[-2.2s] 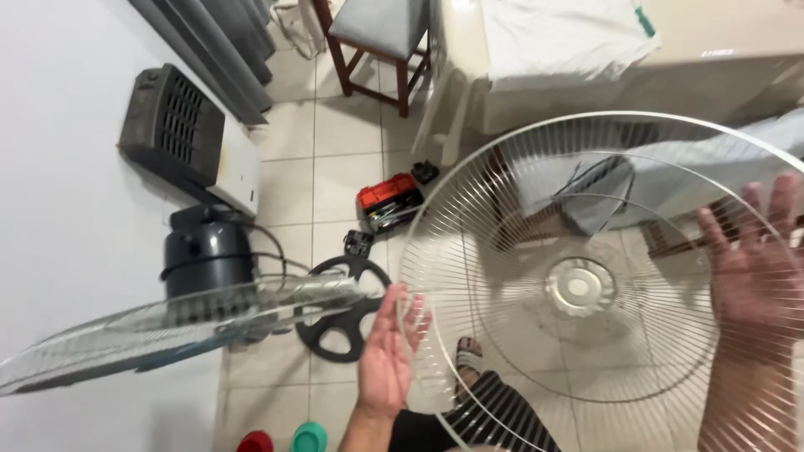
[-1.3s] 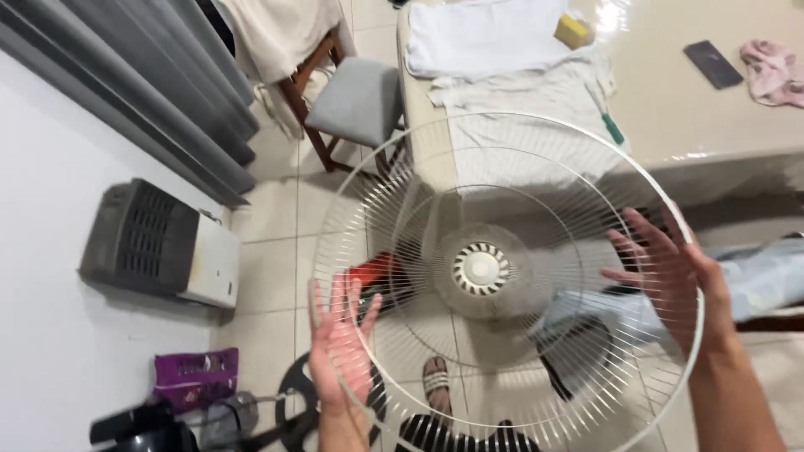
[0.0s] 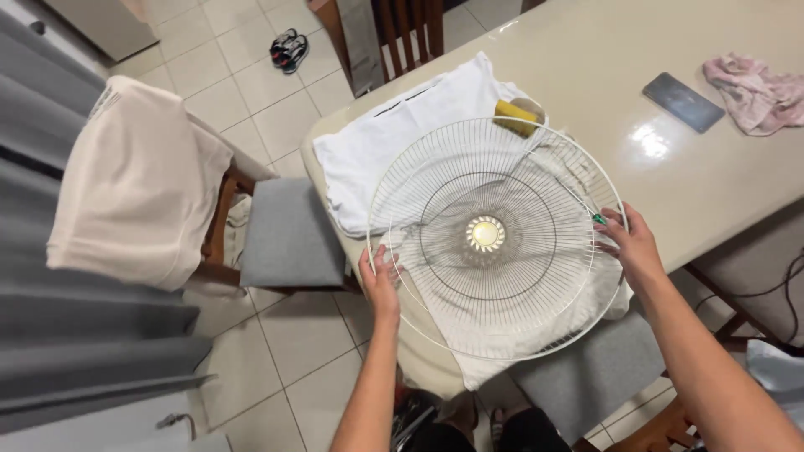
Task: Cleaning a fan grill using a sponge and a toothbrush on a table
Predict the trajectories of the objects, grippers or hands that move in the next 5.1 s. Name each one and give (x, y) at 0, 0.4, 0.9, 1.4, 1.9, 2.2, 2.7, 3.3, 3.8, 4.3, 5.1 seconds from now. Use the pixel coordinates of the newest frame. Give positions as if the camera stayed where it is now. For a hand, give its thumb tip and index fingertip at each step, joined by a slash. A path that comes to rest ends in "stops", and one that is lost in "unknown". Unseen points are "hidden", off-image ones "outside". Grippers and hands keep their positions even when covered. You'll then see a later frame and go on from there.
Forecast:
yellow sponge: (515, 118) (515, 118) (515, 118) (511, 116) (509, 128) (525, 107) (489, 213) (476, 218) (477, 217) (473, 156) (462, 201)
left hand: (375, 258)/(370, 248) (388, 262)/(382, 252) (394, 267)/(389, 260) (400, 267)/(393, 262) (403, 268)/(395, 263) (406, 265)/(389, 263) (409, 281)/(393, 275) (407, 285)/(391, 275) (407, 287)/(392, 277) stops
right hand: (608, 220)/(614, 203) (601, 229)/(611, 209) (591, 201)/(605, 180) (517, 121)/(520, 105) (498, 127)/(510, 116) (530, 96)/(528, 87) (492, 216)/(486, 196) (480, 218)/(471, 210) (478, 214)/(473, 210) (475, 156)/(470, 145) (465, 199)/(455, 193)

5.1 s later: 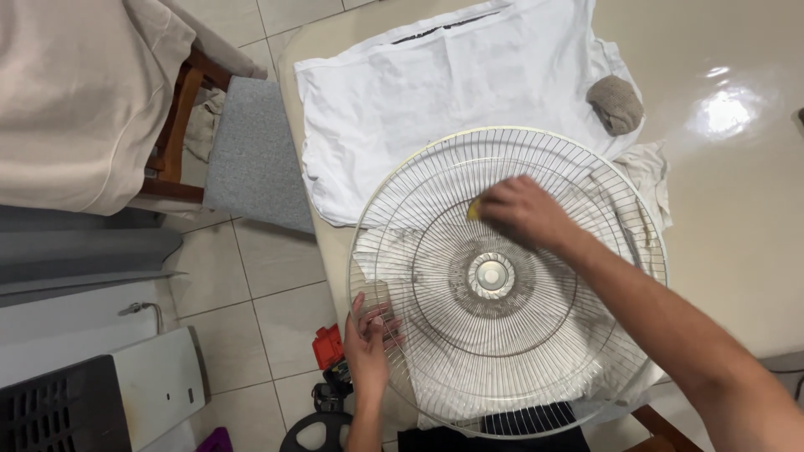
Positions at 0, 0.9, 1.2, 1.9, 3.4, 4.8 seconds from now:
yellow sponge: (477, 210) (463, 219) (410, 270) hidden (405, 293) (489, 339)
right hand: (481, 222)/(471, 211) (469, 225)/(460, 221) (418, 285)/(404, 278) (432, 238)/(426, 232) (416, 299)/(397, 294) (496, 353)/(481, 345)

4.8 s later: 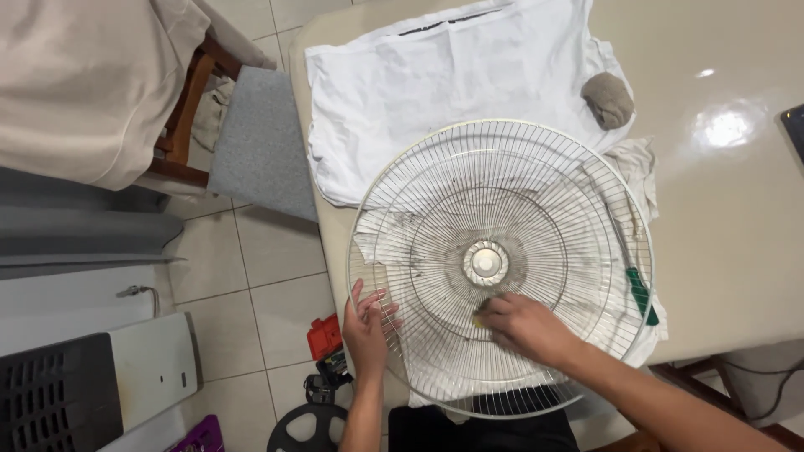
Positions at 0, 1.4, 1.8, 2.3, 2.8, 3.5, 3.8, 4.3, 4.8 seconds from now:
yellow sponge: (481, 318) (522, 233) (502, 320) (521, 315) (491, 334) (498, 321) (512, 311) (545, 288) (527, 90)
left hand: (373, 307)/(360, 283) (376, 309)/(362, 287) (375, 308)/(362, 285) (375, 313)/(342, 296) (483, 316)/(477, 295) (469, 298)/(468, 291) (470, 244)/(465, 249) (507, 64)/(517, 51) (483, 86)/(488, 71)
right hand: (488, 331)/(473, 323) (534, 248)/(521, 233) (505, 331)/(498, 327) (536, 312)/(511, 290) (493, 335)/(470, 307) (503, 315)/(479, 295) (520, 302)/(499, 278) (559, 277)/(539, 262) (541, 82)/(550, 62)

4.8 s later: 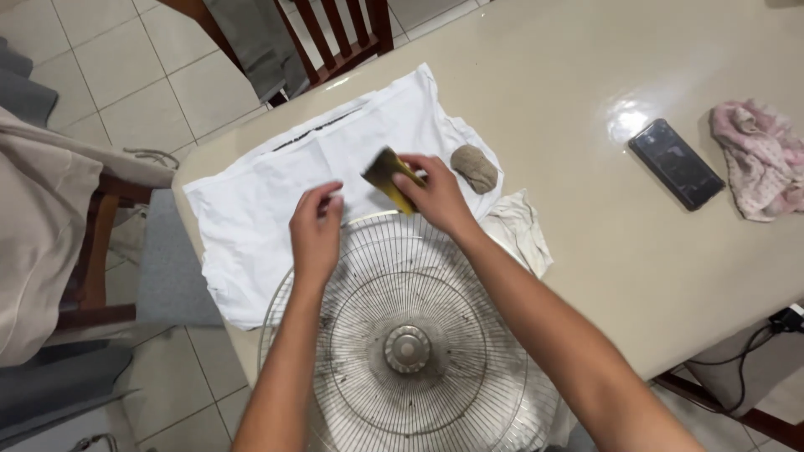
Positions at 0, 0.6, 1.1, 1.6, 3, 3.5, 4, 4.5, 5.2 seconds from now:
left hand: (337, 197)/(340, 181) (284, 440)/(255, 426) outside outside outside outside outside outside outside
right hand: (394, 177)/(400, 155) (542, 263)/(536, 256) (438, 446)/(429, 419) outside/(489, 434) outside outside outside outside outside

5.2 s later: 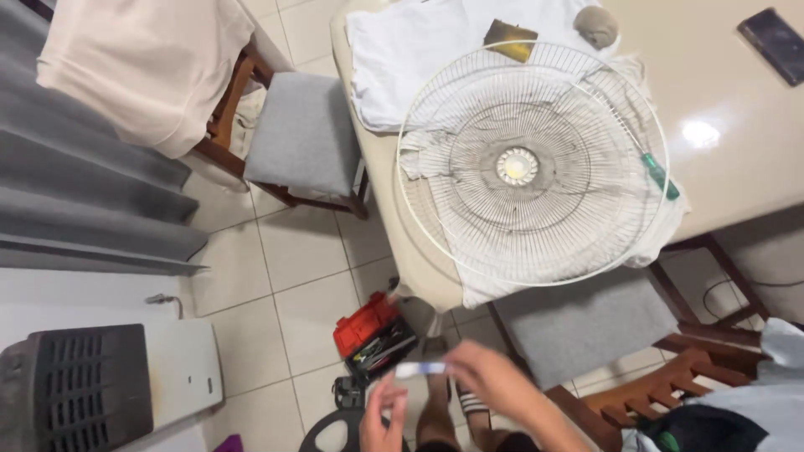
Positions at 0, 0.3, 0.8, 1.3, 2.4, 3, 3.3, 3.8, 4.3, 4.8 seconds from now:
round white wire fan grill: (516, 167) (516, 167) (501, 168) (505, 170) (502, 175) (509, 176) (511, 177) (513, 178) (519, 178) (524, 170)
blue and white toothbrush: (431, 368) (500, 245) (516, 180) (515, 129) (507, 140) (489, 136) (509, 141) (504, 140) (490, 134) (487, 118)
left hand: (401, 398)/(392, 375) (413, 301)/(407, 285) (422, 219)/(414, 213) (422, 222)/(412, 211) (403, 185)/(404, 175) (406, 184)/(406, 174) (407, 184)/(407, 174) (410, 182)/(409, 174) (416, 171)/(418, 161) (425, 138)/(428, 129)
right hand: (445, 371)/(445, 368) (519, 260)/(505, 245) (531, 185)/(523, 178) (529, 124)/(520, 123) (521, 127)/(508, 135) (503, 127)/(494, 129) (526, 127)/(513, 136) (516, 127)/(507, 134) (502, 121)/(492, 126) (510, 109)/(495, 110)

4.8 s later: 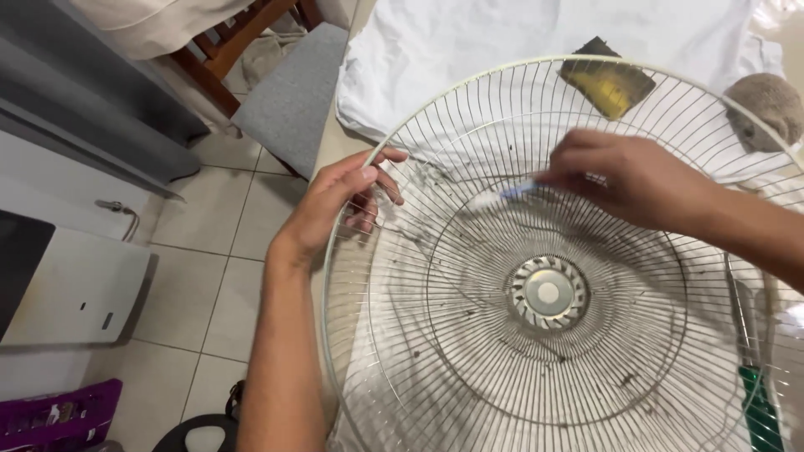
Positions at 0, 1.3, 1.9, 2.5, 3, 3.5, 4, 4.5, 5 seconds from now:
round white wire fan grill: (548, 293) hidden hidden hidden outside outside (762, 280) (724, 300) (721, 304)
blue and white toothbrush: (519, 191) (641, 50) outside outside (673, 109) (722, 33) (526, 200) (602, 124) (523, 218)
right hand: (561, 195)/(538, 184) (747, 50)/(715, 8) outside outside outside/(763, 82) (751, 117)/(751, 44) (584, 238)/(560, 203) (646, 181)/(657, 125) (594, 249)/(552, 223)

